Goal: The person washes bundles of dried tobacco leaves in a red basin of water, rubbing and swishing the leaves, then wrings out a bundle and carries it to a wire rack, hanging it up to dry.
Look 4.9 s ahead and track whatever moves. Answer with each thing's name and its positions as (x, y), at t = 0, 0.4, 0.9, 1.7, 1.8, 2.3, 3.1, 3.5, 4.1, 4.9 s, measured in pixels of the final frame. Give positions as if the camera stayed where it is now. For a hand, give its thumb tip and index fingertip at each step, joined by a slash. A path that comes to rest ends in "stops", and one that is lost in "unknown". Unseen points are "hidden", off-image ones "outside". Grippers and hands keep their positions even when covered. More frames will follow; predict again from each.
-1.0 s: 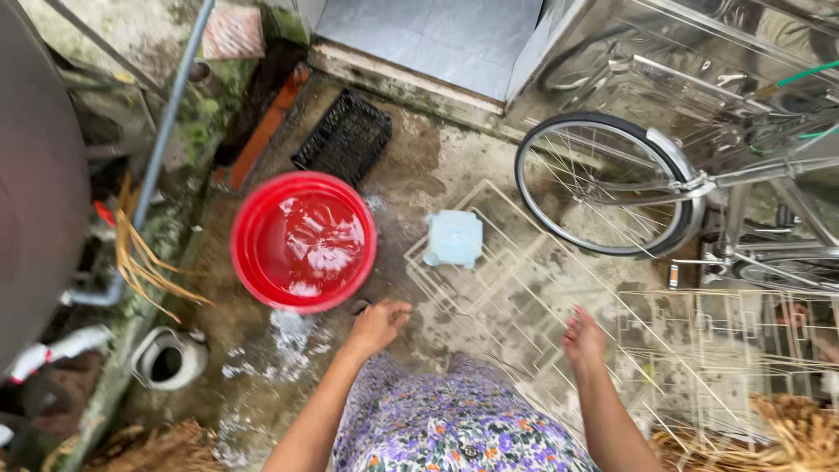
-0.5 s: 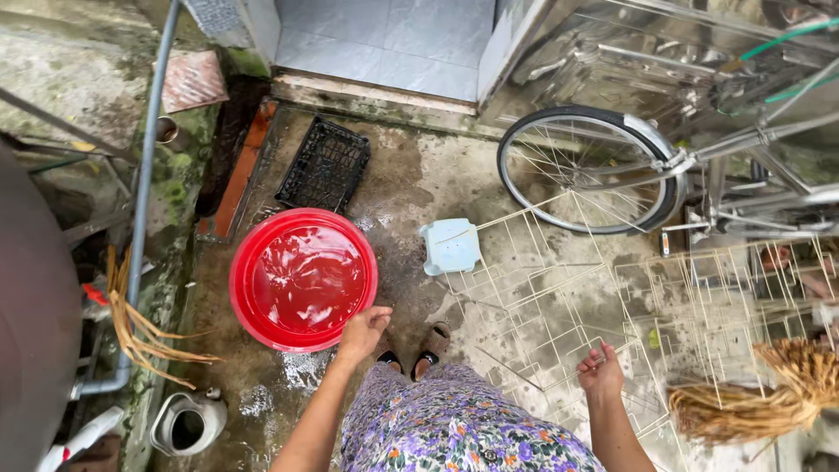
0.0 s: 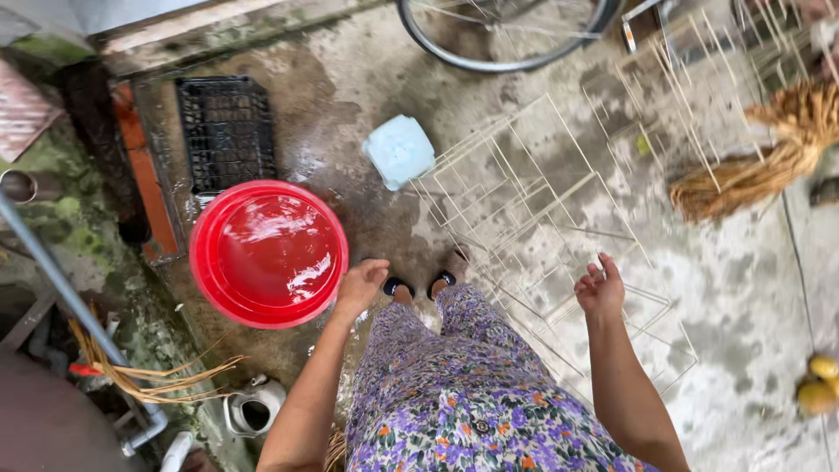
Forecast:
light blue plastic stool: (399, 151) (399, 151) (399, 151) (399, 151) (400, 158) (411, 189) (376, 225) (337, 246) (361, 254) (409, 269)
cream wire rack: (551, 249) (570, 267) (571, 251) (536, 249) (535, 247) (538, 234) (573, 229) (562, 240) (545, 278) (563, 350)
left hand: (388, 268)/(388, 260) (414, 276)/(413, 269) (416, 236)/(412, 232) (414, 170)/(430, 149) (411, 169)/(427, 151) (419, 207)/(424, 190) (393, 266)/(369, 238) (346, 292)/(333, 258) (352, 300)/(350, 261) (387, 311)/(397, 271)
right hand: (611, 248)/(602, 245) (618, 263)/(611, 262) (613, 283)/(611, 282) (569, 289)/(569, 285) (569, 288)/(568, 283) (561, 268)/(561, 265) (603, 271)/(600, 275) (617, 284)/(608, 293) (600, 334)/(592, 330) (609, 406)/(606, 398)

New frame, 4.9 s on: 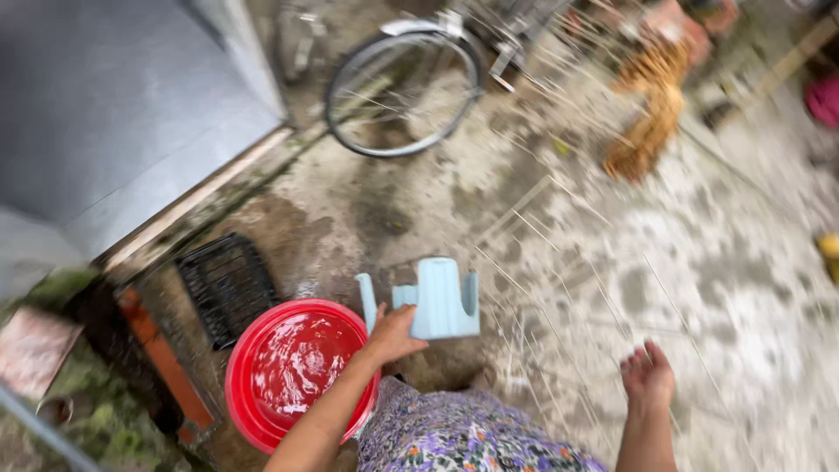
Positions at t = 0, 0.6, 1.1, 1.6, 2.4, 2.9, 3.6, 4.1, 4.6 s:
light blue plastic stool: (427, 302) (465, 293) (484, 254) (473, 211) (509, 197) (523, 203) (484, 258) (431, 290) (413, 309)
cream wire rack: (590, 315) (678, 403) (738, 313) (742, 111) outside (617, 4) (598, 15) hidden hidden
left hand: (425, 346)/(418, 309) (463, 333)/(453, 306) (489, 288)/(476, 267) (493, 241)/(471, 228) (549, 204)/(526, 212) (562, 203)/(540, 216) (517, 250)/(499, 271) (452, 268)/(442, 297) (413, 287)/(419, 317)
right hand: (655, 339)/(649, 334) (712, 399)/(699, 388) (752, 300)/(744, 294) (783, 89)/(775, 82) outside outside outside (444, 143)/(428, 144) (412, 175)/(402, 186)

